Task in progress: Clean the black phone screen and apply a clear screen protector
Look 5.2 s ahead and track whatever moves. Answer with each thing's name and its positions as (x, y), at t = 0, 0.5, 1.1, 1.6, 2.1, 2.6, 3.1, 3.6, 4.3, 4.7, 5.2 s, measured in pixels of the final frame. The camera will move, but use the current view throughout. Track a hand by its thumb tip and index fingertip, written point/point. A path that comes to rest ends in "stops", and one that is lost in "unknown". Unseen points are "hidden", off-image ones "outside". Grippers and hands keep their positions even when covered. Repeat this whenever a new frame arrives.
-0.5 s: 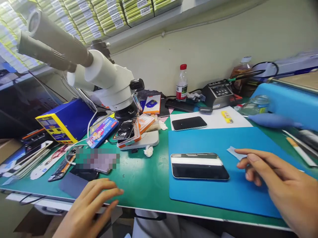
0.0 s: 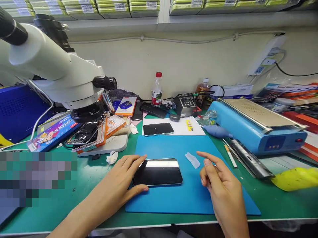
clear screen protector: (158, 173) (158, 173) (158, 173) (158, 173) (158, 173) (158, 171) (159, 164) (177, 147) (165, 150) stops
small rectangular wet wipe: (192, 160) (192, 160) (192, 160) (192, 160) (192, 160) (192, 160) (192, 160) (192, 160) (202, 169) (205, 170) (193, 171)
left hand: (145, 182)/(148, 156) (144, 186)/(146, 158) (134, 192)/(141, 162) (131, 190)/(140, 160) (134, 187)/(139, 161) (136, 188)/(140, 161) (134, 189)/(141, 163) (140, 186)/(142, 163) (141, 189)/(142, 165) (146, 189)/(144, 165) (145, 189)/(144, 166)
right hand: (206, 158)/(197, 153) (192, 162)/(185, 156) (146, 183)/(139, 177) (143, 189)/(137, 183) (140, 193)/(136, 183) (141, 193)/(135, 182) (150, 179)/(144, 171) (161, 128)/(162, 128) (196, 163)/(197, 159) (203, 163)/(202, 161) (196, 165)/(193, 160)

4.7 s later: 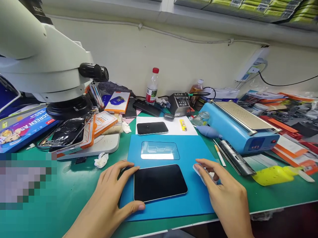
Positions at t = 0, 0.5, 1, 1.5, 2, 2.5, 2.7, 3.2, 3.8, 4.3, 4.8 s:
small rectangular wet wipe: (198, 170) (187, 172) (165, 175) (169, 168) (170, 165) (150, 165) (132, 174) (135, 190) (134, 192) (130, 196) (156, 188)
left hand: (139, 193)/(138, 168) (139, 193)/(138, 168) (139, 194)/(140, 168) (139, 194)/(139, 166) (139, 193)/(139, 166) (132, 194)/(137, 165) (129, 196)/(137, 163) (130, 198)/(137, 161) (131, 198)/(137, 162) (132, 200)/(137, 161) (137, 200)/(137, 161)
right hand: (199, 165)/(197, 162) (193, 168)/(190, 162) (174, 186)/(165, 177) (173, 200)/(166, 173) (174, 196)/(170, 169) (150, 195)/(149, 169) (130, 211)/(131, 181) outside/(133, 198) outside/(135, 195) outside/(133, 196) outside/(158, 188)

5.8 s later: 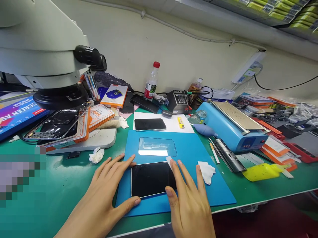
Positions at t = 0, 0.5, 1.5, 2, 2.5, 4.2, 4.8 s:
small rectangular wet wipe: (169, 161) (151, 164) (133, 185) (143, 179) (177, 179) (168, 177) (159, 169)
right hand: (162, 190)/(170, 162) (144, 196)/(154, 165) outside/(138, 187) (133, 232)/(143, 185) (185, 215)/(186, 178) (166, 210)/(169, 181) (156, 202)/(160, 173)

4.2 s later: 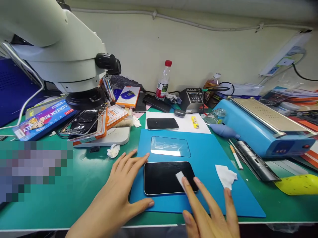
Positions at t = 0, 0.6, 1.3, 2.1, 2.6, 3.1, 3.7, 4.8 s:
small rectangular wet wipe: (181, 178) (171, 169) (146, 172) (142, 185) (190, 175) (180, 164) (148, 177) (181, 186)
left hand: (146, 191)/(150, 155) (144, 188)/(150, 156) (143, 184)/(148, 154) (140, 188)/(144, 150) (143, 194)/(146, 153) (145, 188)/(148, 155) stops
right hand: (180, 212)/(182, 182) (169, 202)/(173, 173) (145, 198)/(150, 170) (140, 233)/(144, 189) (195, 202)/(191, 174) (171, 189)/(175, 166) (142, 202)/(150, 174) (176, 223)/(181, 190)

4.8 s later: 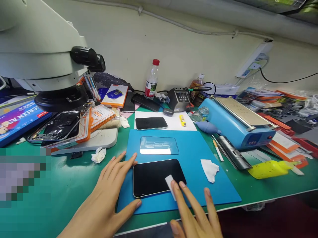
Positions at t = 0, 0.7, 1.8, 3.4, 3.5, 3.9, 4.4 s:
small rectangular wet wipe: (170, 182) (162, 173) (164, 161) (160, 204) stops
white cleaning cloth: (210, 169) (210, 169) (210, 169) (210, 169) (210, 169) (210, 169) (224, 181)
left hand: (133, 190)/(135, 156) (116, 177)/(128, 154) (118, 175)/(132, 153) (136, 191)/(135, 161) (136, 189)/(135, 163) stops
right hand: (165, 220)/(169, 187) (149, 199)/(150, 178) (160, 180)/(165, 159) unknown

